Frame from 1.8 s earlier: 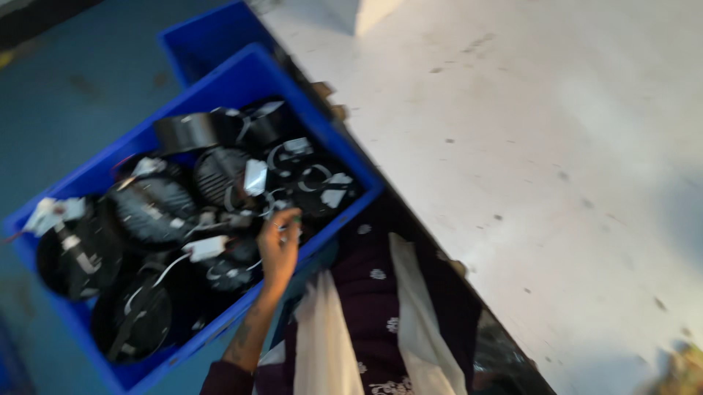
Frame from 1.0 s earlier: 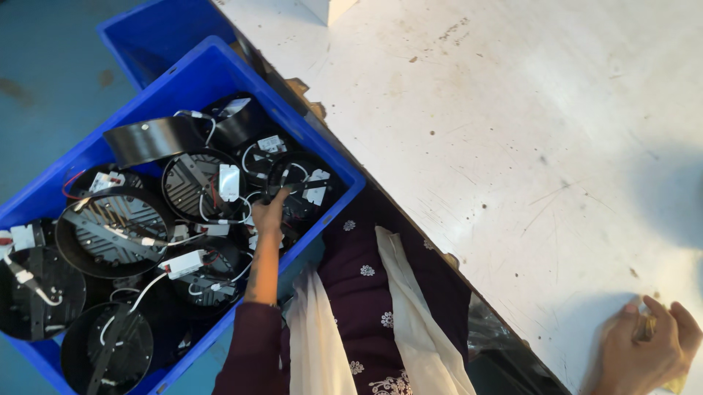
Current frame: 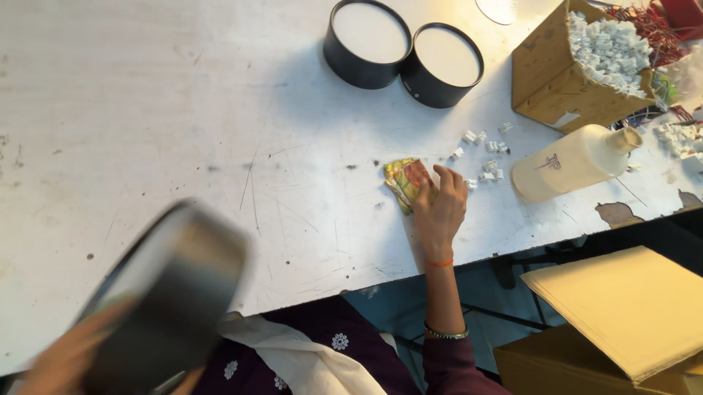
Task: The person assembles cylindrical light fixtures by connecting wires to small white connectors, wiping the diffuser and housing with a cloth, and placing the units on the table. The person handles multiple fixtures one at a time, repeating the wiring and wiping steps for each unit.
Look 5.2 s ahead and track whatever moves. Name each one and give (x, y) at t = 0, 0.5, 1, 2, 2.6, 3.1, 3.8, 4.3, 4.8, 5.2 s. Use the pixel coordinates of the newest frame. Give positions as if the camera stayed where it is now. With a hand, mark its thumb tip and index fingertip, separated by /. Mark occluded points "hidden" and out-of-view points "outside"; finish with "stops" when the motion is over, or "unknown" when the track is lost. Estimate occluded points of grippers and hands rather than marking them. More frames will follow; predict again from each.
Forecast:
black cylindrical light fixture: (162, 343) (314, 224) (293, 228) (304, 225) (279, 228) (285, 229) (294, 231) (300, 231) (300, 231) (293, 233)
yellow floral cloth: (406, 182) (407, 181) (329, 194) (338, 198) (352, 221) (406, 193) stops
off-white plastic bottle: (571, 163) (571, 163) (571, 163) (571, 163) (571, 163) (562, 160) (509, 163) (483, 176) (507, 163) (572, 169)
right hand: (425, 181)/(434, 168) (424, 185)/(430, 182) (337, 232)/(325, 218) (345, 230)/(330, 213) (366, 225)/(361, 207) (514, 170)/(599, 178) (494, 186)/(531, 151) (493, 197)/(475, 165) (474, 192)/(538, 153) (531, 180)/(599, 172)

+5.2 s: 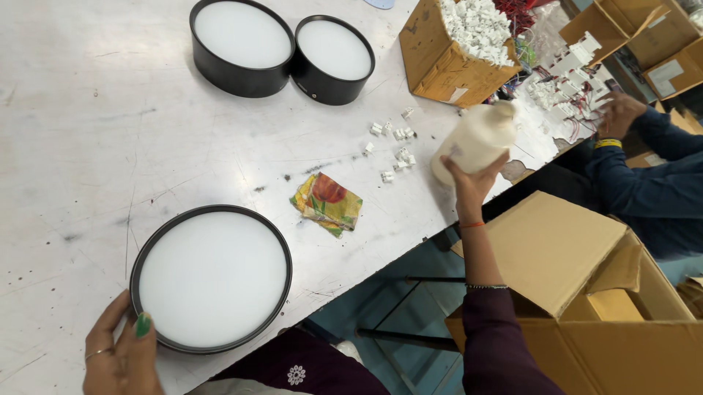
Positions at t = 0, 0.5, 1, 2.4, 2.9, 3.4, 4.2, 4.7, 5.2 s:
black cylindrical light fixture: (211, 279) (227, 270) (231, 236) (200, 242) (194, 242) (192, 244) (204, 247) (197, 263) (221, 262)
yellow floral cloth: (327, 204) (327, 204) (338, 193) (109, 251) (154, 202) (214, 232) (126, 246) (271, 188) (189, 273)
left hand: (143, 325)/(122, 309) (161, 354)/(145, 346) (186, 271)/(149, 259) (128, 298)/(110, 273) (133, 297)/(106, 270) (127, 301)/(104, 270) (130, 306)/(105, 272) (156, 323)/(91, 280) (235, 329)/(151, 275)
right hand: (444, 159)/(498, 139) (375, 183)/(375, 177) (358, 176)/(361, 167) (180, 266)/(107, 273) (207, 234)/(137, 215) (273, 248)/(197, 252) (212, 270)/(122, 280) (313, 202)/(274, 185) outside/(176, 328)

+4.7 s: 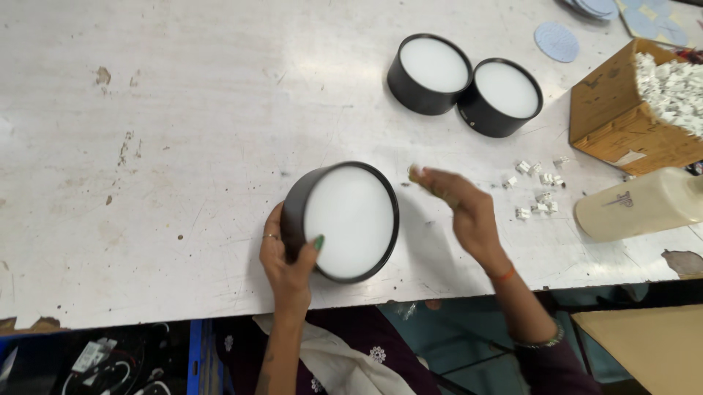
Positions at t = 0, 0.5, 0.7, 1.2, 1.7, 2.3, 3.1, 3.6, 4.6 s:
black cylindrical light fixture: (342, 222) (365, 222) (354, 236) (359, 232) (350, 228) (296, 282) (302, 238) (325, 226) (336, 256)
yellow floral cloth: (423, 179) (361, 212) (365, 169) (356, 204) (397, 215) (319, 230) (335, 318) (447, 208) (454, 213)
left hand: (321, 242)/(293, 200) (367, 270)/(337, 204) (355, 275)/(327, 217) (359, 279)/(333, 225) (344, 285)/(295, 220) (327, 302)/(273, 255) (264, 266)/(241, 245) (315, 243)/(266, 228) (330, 323)/(317, 276)
right hand: (447, 204)/(422, 180) (376, 302)/(342, 243) (418, 211)/(367, 187) (367, 299)/(336, 228) (428, 198)/(383, 183) (353, 336)/(316, 257) (353, 282)/(330, 288) (456, 212)/(476, 184) (377, 247)/(372, 224)

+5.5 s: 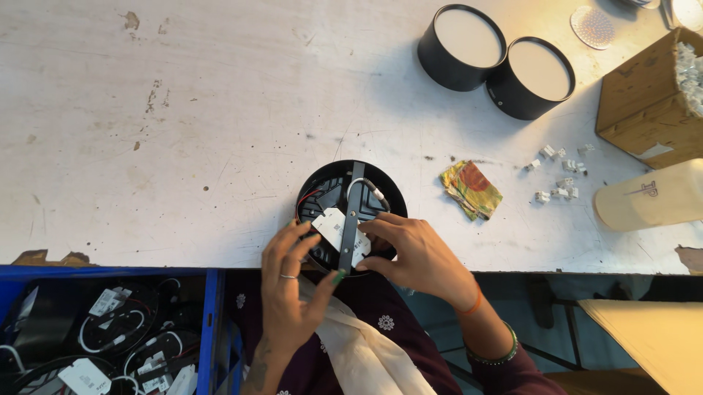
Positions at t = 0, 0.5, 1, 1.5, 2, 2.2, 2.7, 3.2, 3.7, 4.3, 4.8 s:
black cylindrical light fixture: (351, 217) (348, 212) (349, 211) (356, 211) (358, 208) (360, 206) (361, 208) (363, 204) (375, 209) (373, 218) (371, 199)
white LED driver with wires: (342, 236) (337, 228) (335, 228) (351, 231) (352, 230) (347, 222) (343, 215) (337, 210) (346, 207) (344, 206) (357, 185)
left hand: (340, 269)/(314, 236) (335, 260)/(317, 252) (339, 258)/(321, 255) (342, 257)/(328, 251) (343, 254)/(329, 243) (347, 253)/(319, 222) (340, 248)/(324, 230) (338, 223)/(323, 226) (355, 214)/(332, 223) (337, 214)/(325, 203) (348, 221)/(333, 211)
right hand: (358, 270)/(360, 233) (354, 264)/(337, 202) (346, 265)/(363, 226) (380, 254)/(373, 219) (385, 243)/(375, 213) (370, 252)/(364, 201) (365, 259)/(342, 183) (379, 202)/(381, 146) (397, 189)/(384, 182) (378, 181)/(354, 172) (377, 175)/(376, 165)

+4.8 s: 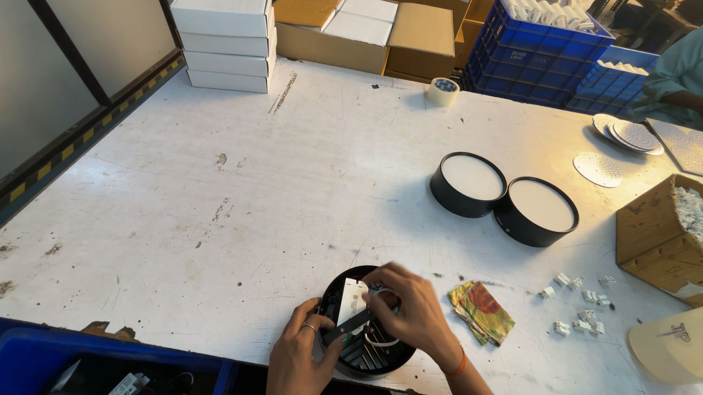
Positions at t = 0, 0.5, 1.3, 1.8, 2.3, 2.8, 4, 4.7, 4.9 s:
white LED driver with wires: (353, 304) (347, 299) (377, 282) (343, 355) (350, 355) (345, 346) (372, 357) hidden hidden
left hand: (341, 342)/(329, 329) (344, 343)/(329, 319) (343, 332)/(324, 298) (337, 327)/(347, 319) (347, 316)/(358, 298) (350, 299)/(353, 296) (393, 322)/(387, 321) (394, 326)/(388, 322) (396, 328)/(393, 321)
right hand: (368, 297)/(370, 287) (324, 319)/(351, 289) (399, 267)/(401, 266) (355, 354)/(356, 347) (362, 358)/(364, 351) (535, 298)/(532, 285) (400, 332)/(404, 313) (404, 336)/(405, 319) (410, 338)/(409, 321)

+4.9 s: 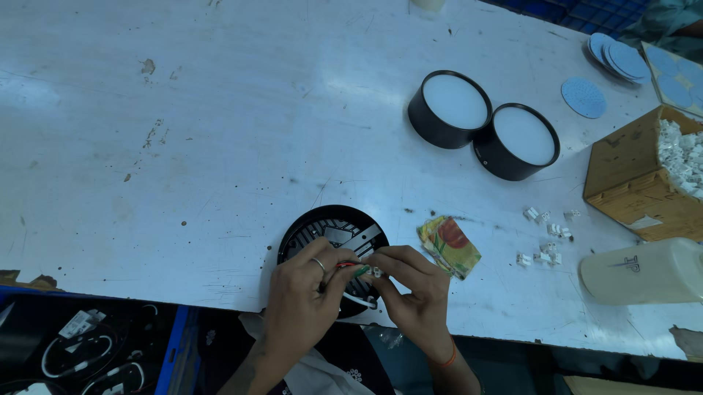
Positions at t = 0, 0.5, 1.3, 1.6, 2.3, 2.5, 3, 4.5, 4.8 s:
black cylindrical light fixture: (334, 260) (334, 260) (334, 260) (334, 260) (334, 260) (334, 260) (334, 260) (325, 268) (321, 269)
white LED driver with wires: hidden hidden (338, 305) (341, 307) hidden hidden hidden (348, 273) (348, 272)
small white wire connector: (375, 272) (377, 270) (379, 262) (378, 265) (386, 266) (386, 268) (397, 278) hidden hidden
left hand: (357, 266)/(353, 258) (356, 264)/(355, 258) (350, 265)/(357, 251) (353, 267)/(356, 258) (355, 269)/(361, 260) (358, 273)/(364, 262) (368, 284)/(376, 271) (314, 278)/(321, 254) (309, 279)/(318, 255)
right hand: (370, 274)/(370, 258) (366, 274)/(369, 259) (375, 272)/(374, 251) (378, 273)/(375, 252) (380, 273)/(380, 257) (380, 273)/(380, 259) (348, 310)/(354, 260) (353, 284)/(353, 235) (358, 291)/(362, 249)

